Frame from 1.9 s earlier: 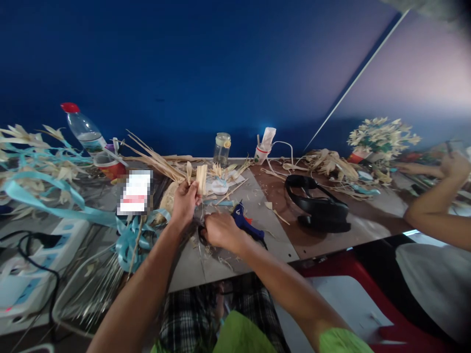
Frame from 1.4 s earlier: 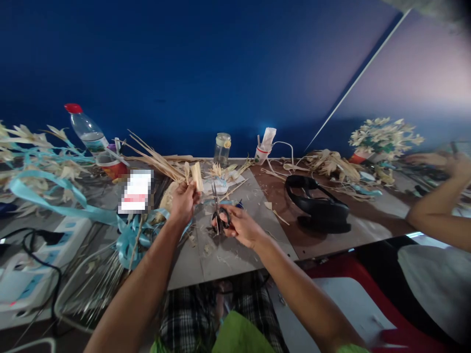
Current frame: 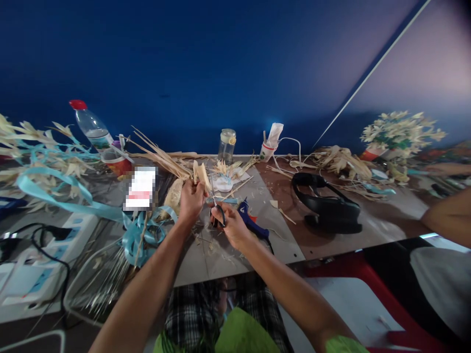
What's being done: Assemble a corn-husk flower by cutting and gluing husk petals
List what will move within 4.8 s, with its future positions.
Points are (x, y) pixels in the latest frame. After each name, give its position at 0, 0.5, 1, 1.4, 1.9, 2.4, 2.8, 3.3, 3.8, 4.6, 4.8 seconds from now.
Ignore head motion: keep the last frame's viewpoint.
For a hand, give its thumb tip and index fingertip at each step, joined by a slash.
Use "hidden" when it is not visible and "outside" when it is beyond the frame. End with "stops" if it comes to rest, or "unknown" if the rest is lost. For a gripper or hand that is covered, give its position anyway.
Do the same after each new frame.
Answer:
black-handled scissors: (217, 208) (226, 202) (238, 181) (241, 178) (248, 178) (232, 184) (232, 189) (214, 217) (211, 222) stops
corn-husk flower on a wire stem: (196, 174) (195, 172) (208, 175) (213, 177) (211, 179) (195, 175) (184, 175) (169, 171) (152, 161) (165, 165) (173, 168)
corn-husk petal piece: (205, 177) (207, 178) (221, 183) (224, 187) (225, 186) (219, 187) (212, 184) (199, 176) stops
left hand: (204, 182)/(203, 187) (205, 181)/(203, 185) (214, 185)/(210, 191) (218, 187)/(214, 192) (216, 185)/(222, 190) (216, 185)/(212, 187) (206, 180)/(201, 185) (193, 175)/(191, 183) (176, 176)/(184, 176) (186, 175)/(188, 182) (197, 175)/(193, 182)
right hand: (212, 208)/(209, 207) (227, 198)/(226, 198) (228, 183)/(233, 178) (233, 181)/(237, 176) (237, 181)/(244, 175) (224, 189)/(229, 180) (223, 189)/(227, 185) (217, 223)/(214, 207) (181, 180)/(179, 172) (206, 181)/(205, 178) (231, 200)/(228, 196)

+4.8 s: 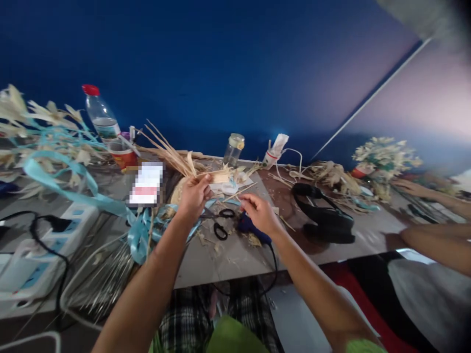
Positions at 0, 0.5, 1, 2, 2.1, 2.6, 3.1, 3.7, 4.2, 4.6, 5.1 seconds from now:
black-handled scissors: (219, 222) (220, 225) (222, 223) (243, 197) (242, 199) (237, 202) (237, 201) (236, 201) (229, 206) (224, 208) (225, 209)
corn-husk flower on a wire stem: (191, 166) (200, 169) (200, 168) (200, 168) (201, 168) (203, 169) (206, 171) (205, 171) (202, 165) (205, 163) (199, 164)
corn-husk petal piece: (219, 177) (224, 180) (225, 181) (224, 184) (224, 183) (227, 183) (228, 186) (228, 185) (221, 185) (217, 186) (217, 186)
left hand: (215, 175)/(208, 181) (221, 180)/(213, 184) (221, 180)/(212, 185) (218, 181)/(213, 185) (219, 181)/(213, 186) (222, 181)/(216, 186) (224, 182)/(219, 187) (223, 183)/(219, 188) (218, 178)/(210, 182) (211, 173)/(211, 176) (212, 176)/(206, 176)
right hand: (242, 202)/(237, 199) (225, 227)/(221, 216) (225, 224)/(225, 219) (243, 200)/(235, 192) (240, 202)/(231, 196) (232, 208)/(226, 203) (232, 207)/(226, 204) (231, 210)/(228, 207) (225, 218)/(223, 213) (222, 223)/(221, 219) (222, 223)/(221, 221)

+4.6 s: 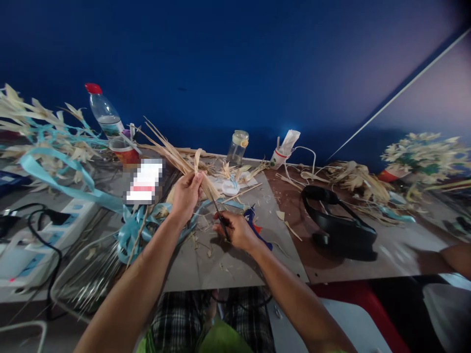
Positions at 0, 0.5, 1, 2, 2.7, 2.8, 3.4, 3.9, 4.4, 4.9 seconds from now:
black-handled scissors: (218, 211) (219, 212) (218, 211) (221, 212) (222, 213) (223, 213) (234, 205) (231, 205) (230, 207) (229, 208)
corn-husk flower on a wire stem: (197, 162) (191, 163) (195, 164) (204, 166) (206, 167) (206, 167) (191, 165) (194, 164) stops
corn-husk petal piece: (210, 187) (210, 187) (211, 191) (215, 194) (216, 196) (217, 196) (218, 184) stops
left hand: (203, 174)/(205, 176) (205, 176)/(199, 176) (208, 178)/(201, 180) (211, 181)/(207, 187) (213, 183)/(209, 187) (213, 183)/(210, 187) (210, 179)/(203, 182) stops
right hand: (214, 227)/(214, 222) (214, 227)/(215, 224) (213, 227)/(215, 223) (214, 224)/(216, 221) (215, 223)/(216, 219) (215, 223)/(216, 220) (226, 211)/(223, 206) (226, 213)/(221, 210) (224, 215)/(219, 212) (222, 216)/(220, 214)

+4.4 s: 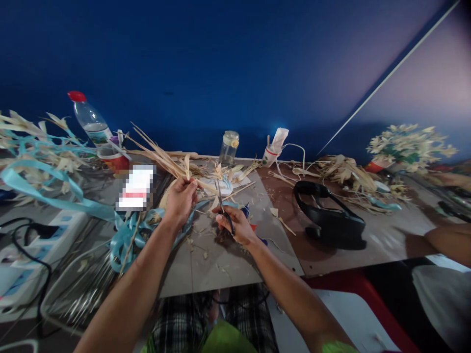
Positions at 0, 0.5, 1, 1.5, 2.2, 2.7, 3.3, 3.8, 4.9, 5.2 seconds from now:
black-handled scissors: (222, 208) (221, 208) (218, 210) (220, 210) (219, 211) (226, 206) (206, 215) (204, 219) (209, 219) (209, 219)
corn-husk flower on a wire stem: (187, 168) (186, 168) (184, 167) (183, 167) (184, 168) (175, 166) (169, 165) (182, 166) (208, 172) (215, 178)
corn-husk petal piece: (208, 187) (207, 187) (205, 189) (205, 187) (204, 187) (200, 176) (198, 172) (206, 180) (225, 184) (226, 185)
left hand: (200, 180)/(195, 184) (199, 180)/(195, 184) (197, 179)/(192, 182) (197, 179)/(192, 182) (197, 180)/(192, 183) (192, 178)/(186, 180) (190, 178)/(184, 179) (198, 181)/(194, 182) (210, 185)/(214, 185) (215, 190)/(212, 189)
right hand: (216, 217)/(213, 214) (215, 218)/(213, 215) (211, 224)/(213, 220) (215, 220)/(213, 217) (212, 222)/(215, 220) (213, 215)/(221, 201) (208, 214)/(212, 204) (204, 223)/(199, 210) (225, 187)/(225, 194) (224, 187)/(224, 194)

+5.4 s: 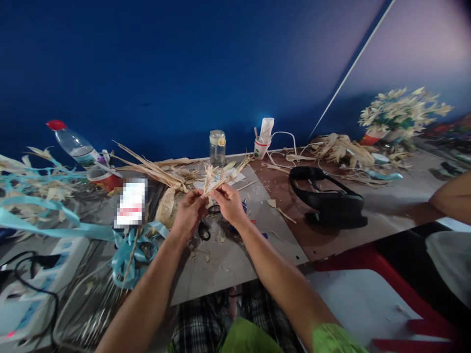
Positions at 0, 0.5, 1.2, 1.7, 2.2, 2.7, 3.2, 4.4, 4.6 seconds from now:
blue hot glue gun: (235, 227) (235, 227) (235, 227) (235, 227) (235, 227) (235, 227) (235, 227) (245, 224) (226, 226)
corn-husk petal piece: (216, 187) (217, 184) (216, 187) (218, 190) (220, 189) (219, 185) (208, 178) (203, 177) (202, 176)
left hand: (209, 196)/(203, 195) (209, 195)/(205, 196) (207, 198)/(204, 196) (206, 194)/(205, 196) (209, 198)/(209, 197) (209, 197)/(207, 200) (201, 195)/(201, 195) (197, 195)/(197, 197) (197, 195)/(197, 196)
right hand: (211, 190)/(212, 195) (212, 191)/(212, 196) (211, 189)/(216, 200) (215, 189)/(217, 198) (216, 190)/(217, 198) (214, 191)/(217, 203) (215, 190)/(215, 198) (257, 217)/(246, 213) (225, 228)/(223, 215)

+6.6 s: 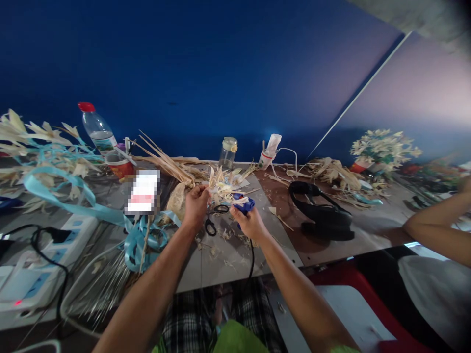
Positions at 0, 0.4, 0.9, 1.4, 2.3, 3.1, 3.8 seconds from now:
blue hot glue gun: (244, 204) (243, 204) (244, 209) (257, 217) stops
corn-husk flower on a wire stem: (214, 179) (214, 180) (214, 180) (215, 180) (220, 179) (223, 181) (223, 184)
right hand: (231, 209)/(232, 216) (231, 209)/(232, 215) (231, 213)/(232, 219) (251, 223)/(256, 219) (218, 190)/(217, 191) (233, 177)/(230, 185) (230, 186)/(231, 188)

